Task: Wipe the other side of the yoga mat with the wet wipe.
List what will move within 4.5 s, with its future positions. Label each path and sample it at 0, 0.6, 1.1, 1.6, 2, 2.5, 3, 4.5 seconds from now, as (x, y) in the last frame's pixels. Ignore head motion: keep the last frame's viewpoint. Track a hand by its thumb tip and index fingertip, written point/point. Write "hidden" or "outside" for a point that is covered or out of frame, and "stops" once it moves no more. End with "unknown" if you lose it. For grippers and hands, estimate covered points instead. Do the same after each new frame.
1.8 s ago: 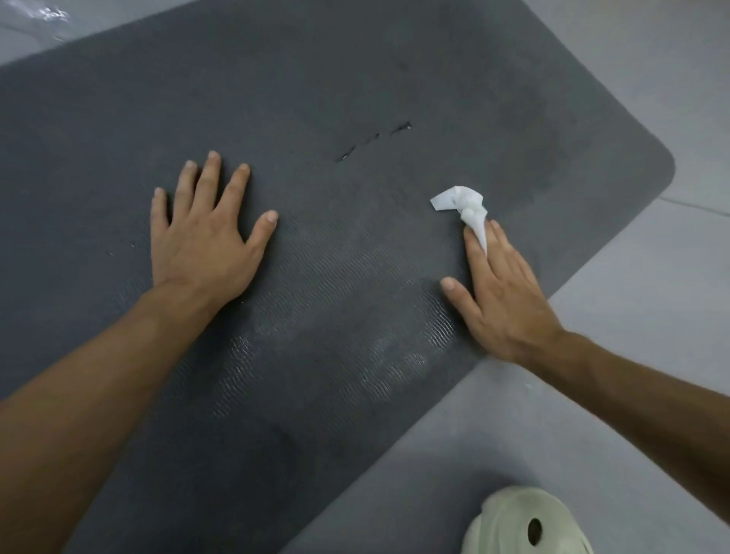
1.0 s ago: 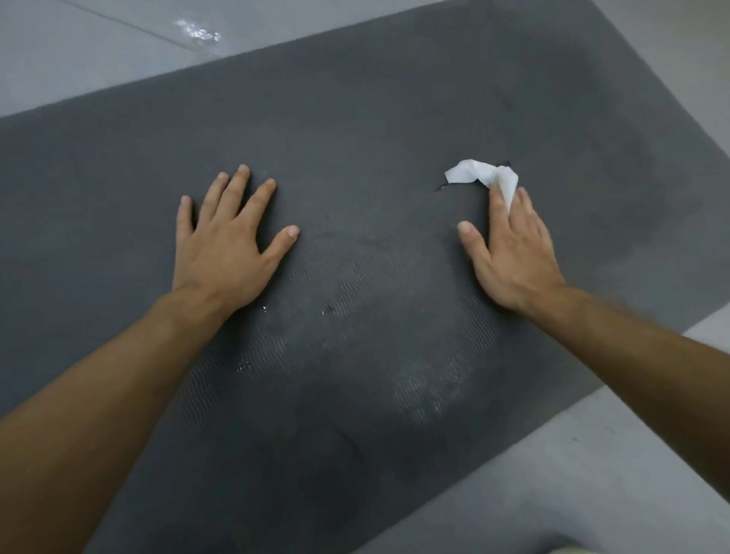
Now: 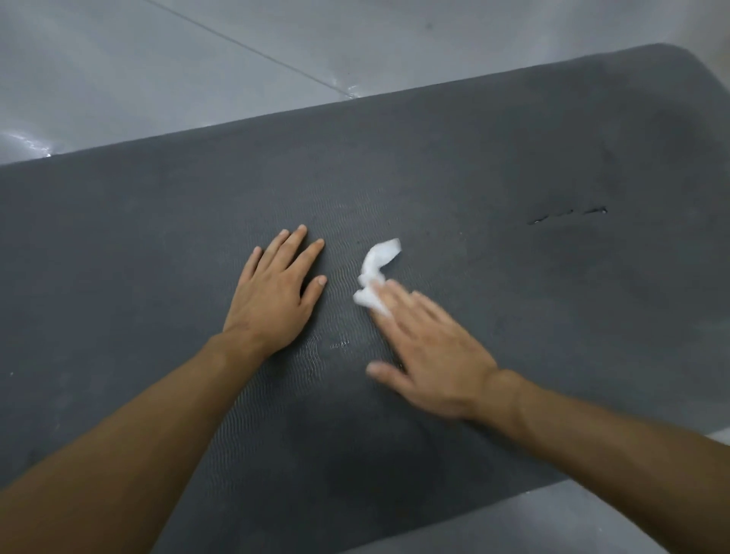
white wet wipe: (373, 276) (369, 217) (381, 302) (367, 330) (440, 238) (376, 314) (497, 182) (520, 80)
left hand: (319, 275)/(314, 236) (291, 305)/(288, 265) (290, 302)/(287, 264) (291, 301)/(286, 263) (292, 301)/(286, 263) (301, 297)/(291, 258) (320, 243)/(306, 208) (405, 151)/(378, 117)
right hand: (368, 365)/(366, 299) (376, 276)/(380, 228) (409, 366)/(403, 305) (385, 430)/(377, 361) (450, 296)/(458, 246) (397, 399)/(392, 339) (488, 229)/(510, 196) (501, 105)/(520, 93)

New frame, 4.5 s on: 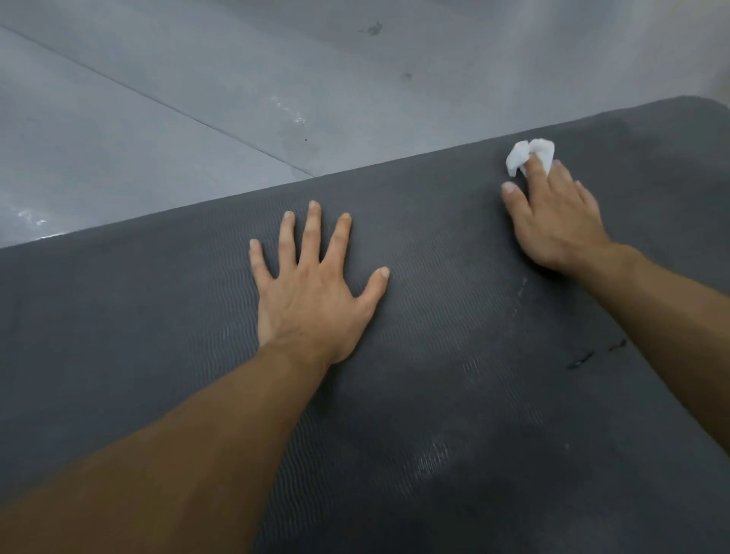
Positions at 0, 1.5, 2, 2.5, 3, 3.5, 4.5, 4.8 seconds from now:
white wet wipe: (530, 153) (594, 187) (430, 359) (451, 391) (511, 348) (311, 523) (377, 412) (345, 511)
left hand: (382, 265)/(343, 209) (383, 266)/(343, 212) (383, 267)/(345, 213) (360, 347)/(335, 283) (341, 460)/(324, 377) (256, 543)/(244, 438) (221, 540)/(216, 452) (223, 542)/(216, 453)
right hand: (509, 186)/(528, 165) (579, 243)/(595, 214) (474, 465)/(463, 382) (449, 534)/(440, 435) (519, 437)/(532, 364) outside/(343, 545) (400, 501)/(413, 397) outside/(339, 547)

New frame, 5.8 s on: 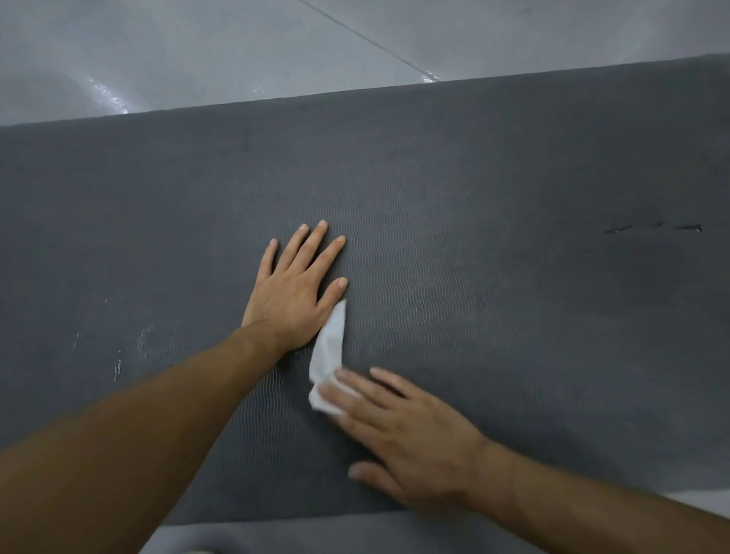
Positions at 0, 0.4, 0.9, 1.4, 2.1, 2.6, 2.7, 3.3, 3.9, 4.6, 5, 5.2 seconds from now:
white wet wipe: (326, 361) (511, 227) (433, 329) (565, 227) (513, 243) (439, 320) (417, 339) (551, 266) (461, 326) (542, 258) (481, 339) (607, 268)
left hand: (339, 276)/(336, 234) (344, 274)/(341, 232) (415, 265)/(405, 224) (416, 268)/(404, 225) (417, 268)/(405, 225) (416, 270)/(405, 227) stops
right hand: (355, 457)/(330, 393) (524, 285)/(538, 242) (441, 425)/(436, 369) (573, 278)/(593, 241) (533, 293)/(543, 251) (448, 417)/(434, 353) (435, 435)/(422, 378) (546, 347)/(544, 291) (433, 405)/(428, 336) (505, 327)/(531, 273) (485, 396)/(491, 331) (589, 310)/(617, 268)

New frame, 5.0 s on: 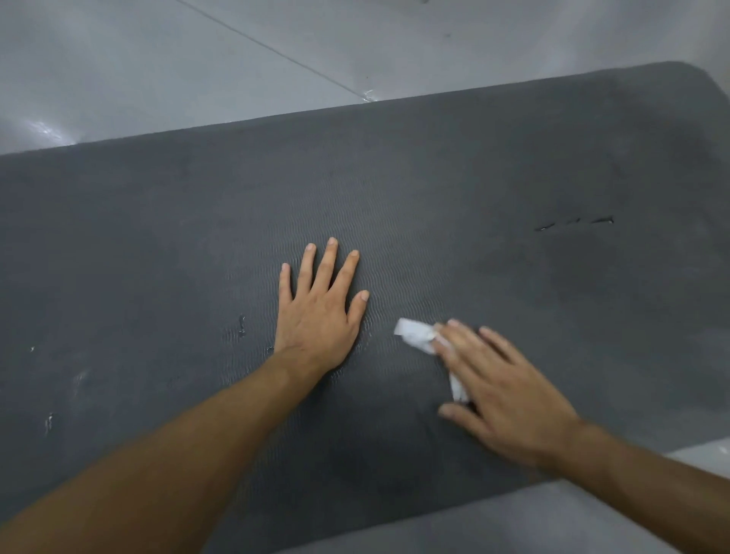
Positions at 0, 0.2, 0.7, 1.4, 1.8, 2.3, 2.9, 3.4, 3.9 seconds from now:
white wet wipe: (431, 343) (537, 263) (437, 341) (558, 251) (620, 218) (587, 157) (583, 93) (634, 64) (634, 91)
left hand: (362, 289)/(350, 247) (361, 288)/(348, 246) (380, 297)/(380, 256) (481, 224)/(478, 189) (498, 147)/(492, 121) (513, 121)/(506, 94) (515, 122)/(518, 97) (506, 136)/(508, 109) (517, 124)/(509, 108)
right hand: (440, 399)/(440, 335) (525, 304)/(546, 263) (447, 434)/(447, 362) (530, 305)/(548, 265) (606, 246)/(625, 220) (564, 191)/(574, 168) (566, 118)/(576, 100) (617, 80)/(630, 73) (628, 102)/(639, 88)

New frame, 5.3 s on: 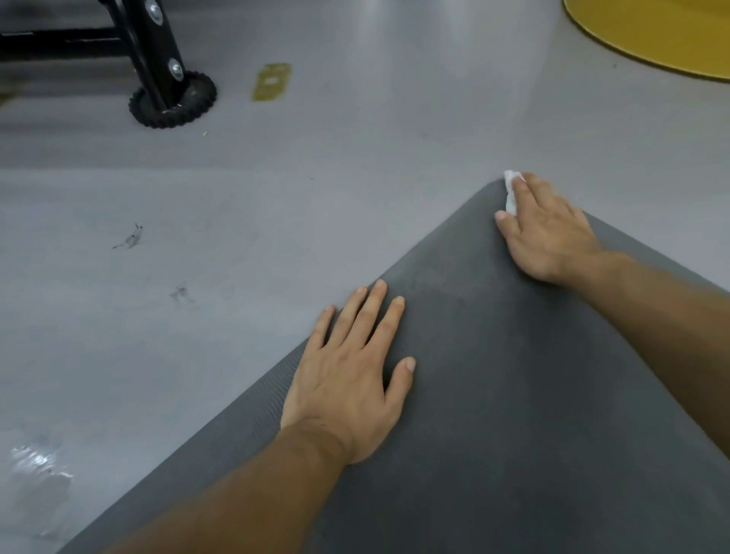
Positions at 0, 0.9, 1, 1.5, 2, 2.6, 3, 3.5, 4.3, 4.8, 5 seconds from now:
white wet wipe: (511, 190) (513, 202) (470, 246) (520, 227) (463, 250) (545, 231) (493, 293) (624, 246) (667, 295) outside outside
left hand: (410, 354)/(399, 290) (412, 354)/(401, 290) (413, 354)/(402, 292) (413, 354)/(403, 287) (411, 355)/(402, 291) (413, 354)/(402, 288) (413, 356)/(402, 289) (413, 354)/(402, 290) (437, 372)/(419, 300) (437, 364)/(435, 308) (537, 379)/(516, 311)
right hand: (502, 214)/(517, 177) (504, 267)/(512, 223) (483, 311)/(478, 259) (506, 261)/(524, 217) (468, 314)/(473, 255) (509, 298)/(541, 232) (508, 367)/(500, 296) (571, 297)/(611, 247) (629, 349)/(665, 302) outside outside

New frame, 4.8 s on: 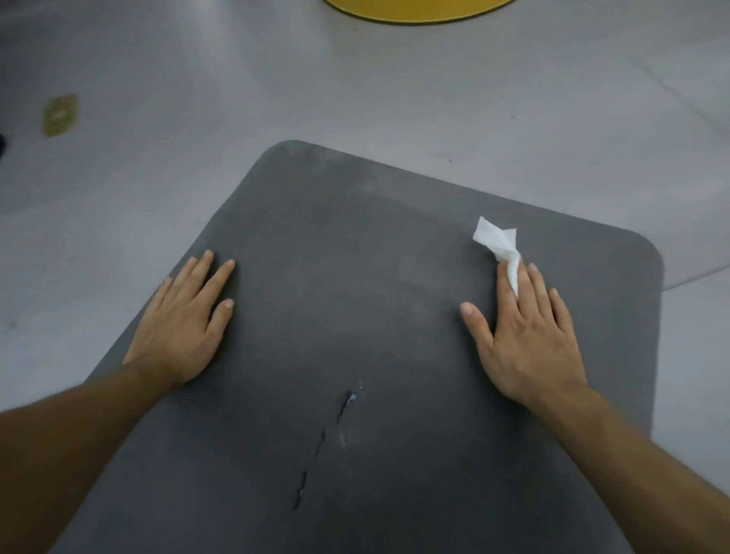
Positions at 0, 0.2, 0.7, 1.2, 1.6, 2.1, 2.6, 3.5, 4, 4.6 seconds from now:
white wet wipe: (502, 246) (561, 267) (389, 188) (489, 202) (424, 181) (434, 186) (532, 217) (583, 254) (526, 342) (536, 304)
left hand: (228, 297)/(229, 260) (297, 279)/(288, 241) (304, 276)/(291, 234) (304, 275)/(291, 231) (304, 274)/(291, 230) (305, 276)/(294, 232) (305, 275)/(292, 231) (323, 287)/(338, 255) (421, 315)/(401, 261) (424, 320)/(401, 262)
right hand: (471, 304)/(508, 260) (515, 322)/(558, 286) (345, 224)/(376, 193) (447, 240)/(487, 216) (365, 213)/(409, 183) (384, 216)/(423, 188) (457, 240)/(511, 220) (540, 297)/(569, 259) (502, 430)/(513, 358) (510, 381)/(519, 314)

